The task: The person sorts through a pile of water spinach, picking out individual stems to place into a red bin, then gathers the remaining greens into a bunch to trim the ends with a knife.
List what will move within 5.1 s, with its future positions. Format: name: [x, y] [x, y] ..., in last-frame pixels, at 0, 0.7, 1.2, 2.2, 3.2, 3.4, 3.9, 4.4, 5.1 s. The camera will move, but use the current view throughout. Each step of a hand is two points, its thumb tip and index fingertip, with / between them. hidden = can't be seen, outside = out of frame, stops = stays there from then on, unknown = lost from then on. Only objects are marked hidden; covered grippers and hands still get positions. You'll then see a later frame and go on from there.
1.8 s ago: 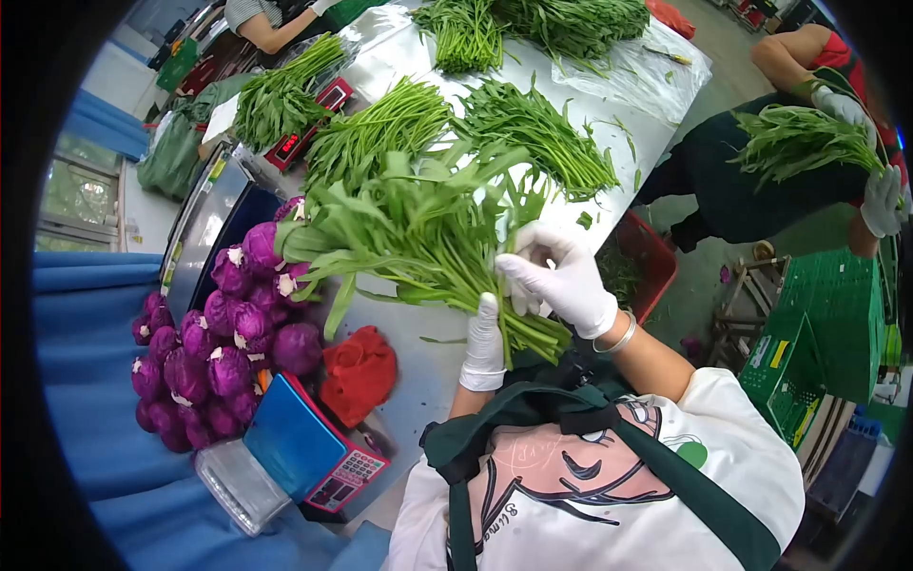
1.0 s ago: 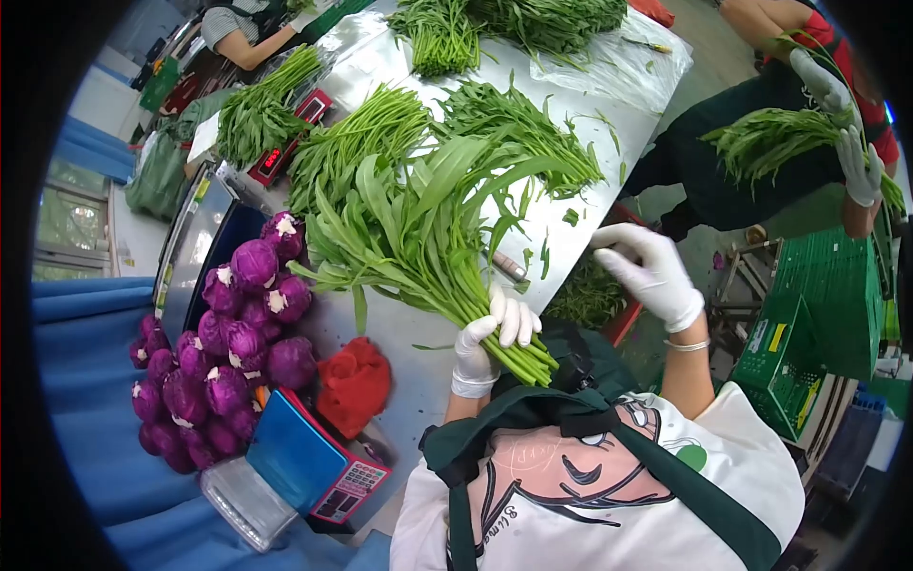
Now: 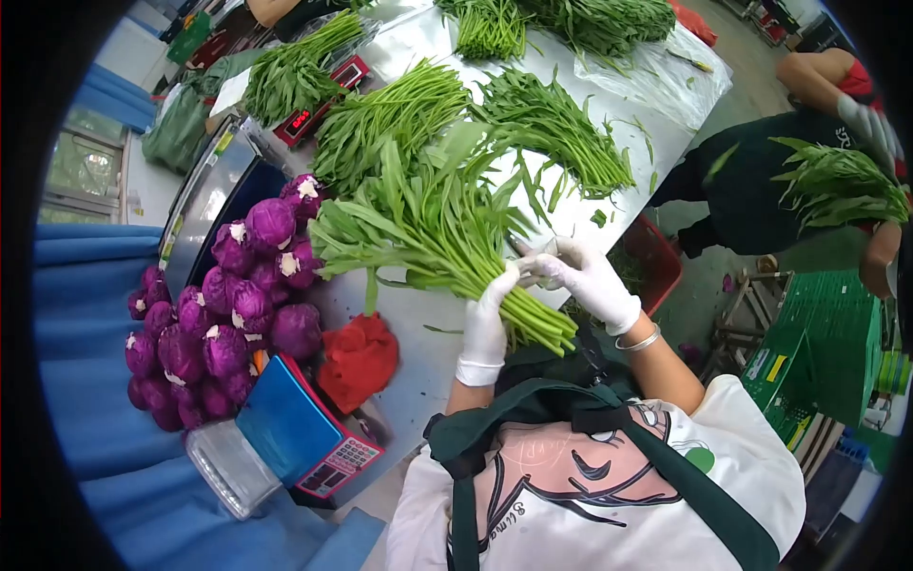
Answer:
bunch of water spinach: [435, 240] [402, 211] [396, 210] [357, 117] [369, 121] [384, 126] stops
bunch of water spinach: hidden [466, 233] [466, 233] [466, 233] [466, 233] [466, 233] [468, 244] [553, 191] [619, 205]
left hand: [507, 270]/[520, 266] [448, 245]/[454, 257] [441, 220]/[448, 233] [484, 256]/[495, 244] [434, 253]/[437, 244] [434, 296]/[434, 297] [484, 293]/[494, 296] [446, 312]/[446, 297] [543, 305]/[549, 277]
right hand: [540, 258]/[532, 260] [508, 292]/[531, 292] [549, 250]/[565, 248] [438, 100]/[439, 100] [415, 80]/[406, 55] [464, 150]/[477, 153] [492, 330]/[499, 288] [617, 307]/[610, 258] [636, 306]/[633, 272]

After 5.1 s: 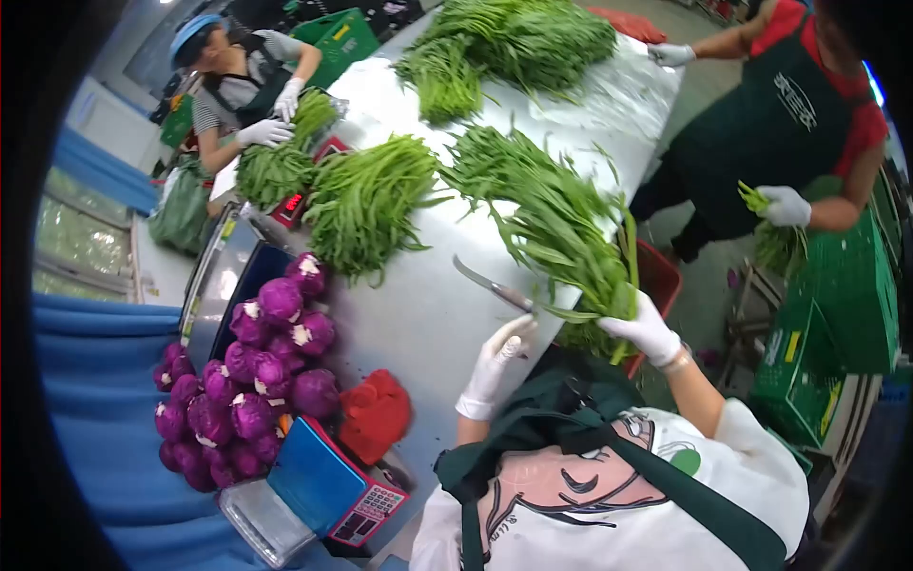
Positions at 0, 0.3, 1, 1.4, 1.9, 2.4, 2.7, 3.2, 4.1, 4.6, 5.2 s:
bunch of water spinach: [571, 236] [494, 293] [498, 279] [563, 272] [565, 259] [572, 249] [698, 231] [677, 207] [676, 181] [711, 141] [665, 195]
left hand: [515, 339]/[523, 314] [498, 350]/[520, 283] [533, 323]/[546, 279] [571, 340]/[573, 327] [564, 331]/[552, 290] [585, 300]/[577, 271] [507, 310]/[483, 256] [523, 283]/[557, 282] [558, 254]/[558, 219] [589, 292]/[596, 290] [533, 256]/[579, 245]
right hand: [603, 324]/[598, 293] [559, 365]/[541, 328] [573, 365]/[555, 307] [604, 290]/[552, 253] [545, 296]/[552, 249] [550, 315]/[566, 234] [687, 230]/[685, 208] [736, 158]/[713, 152] [677, 146]/[666, 117] [766, 48]/[737, 47] [750, 96]/[729, 100]

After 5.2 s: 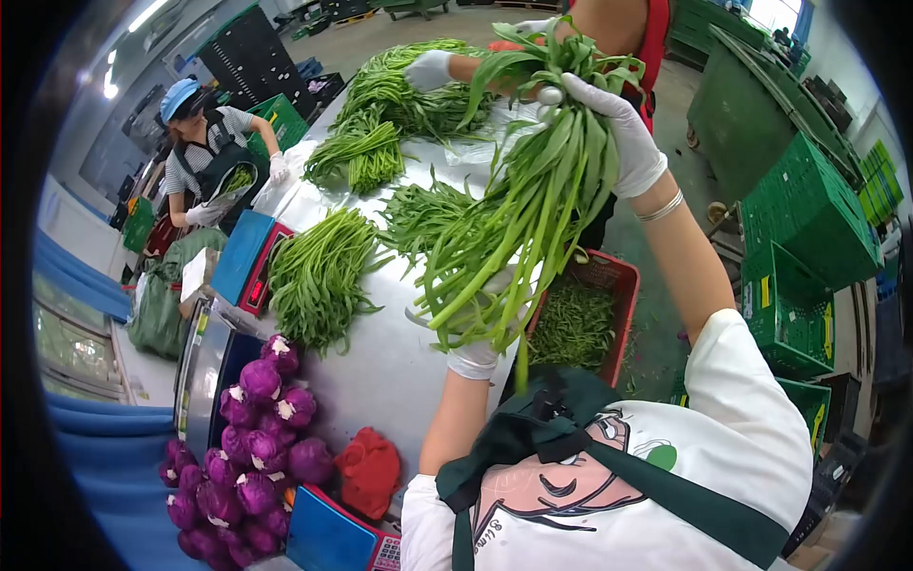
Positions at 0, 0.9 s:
bunch of water spinach: [535, 193] [601, 200]
left hand: [449, 283]/[486, 262] [487, 276]/[509, 262]
right hand: [576, 75]/[554, 88] [643, 118]/[618, 129]

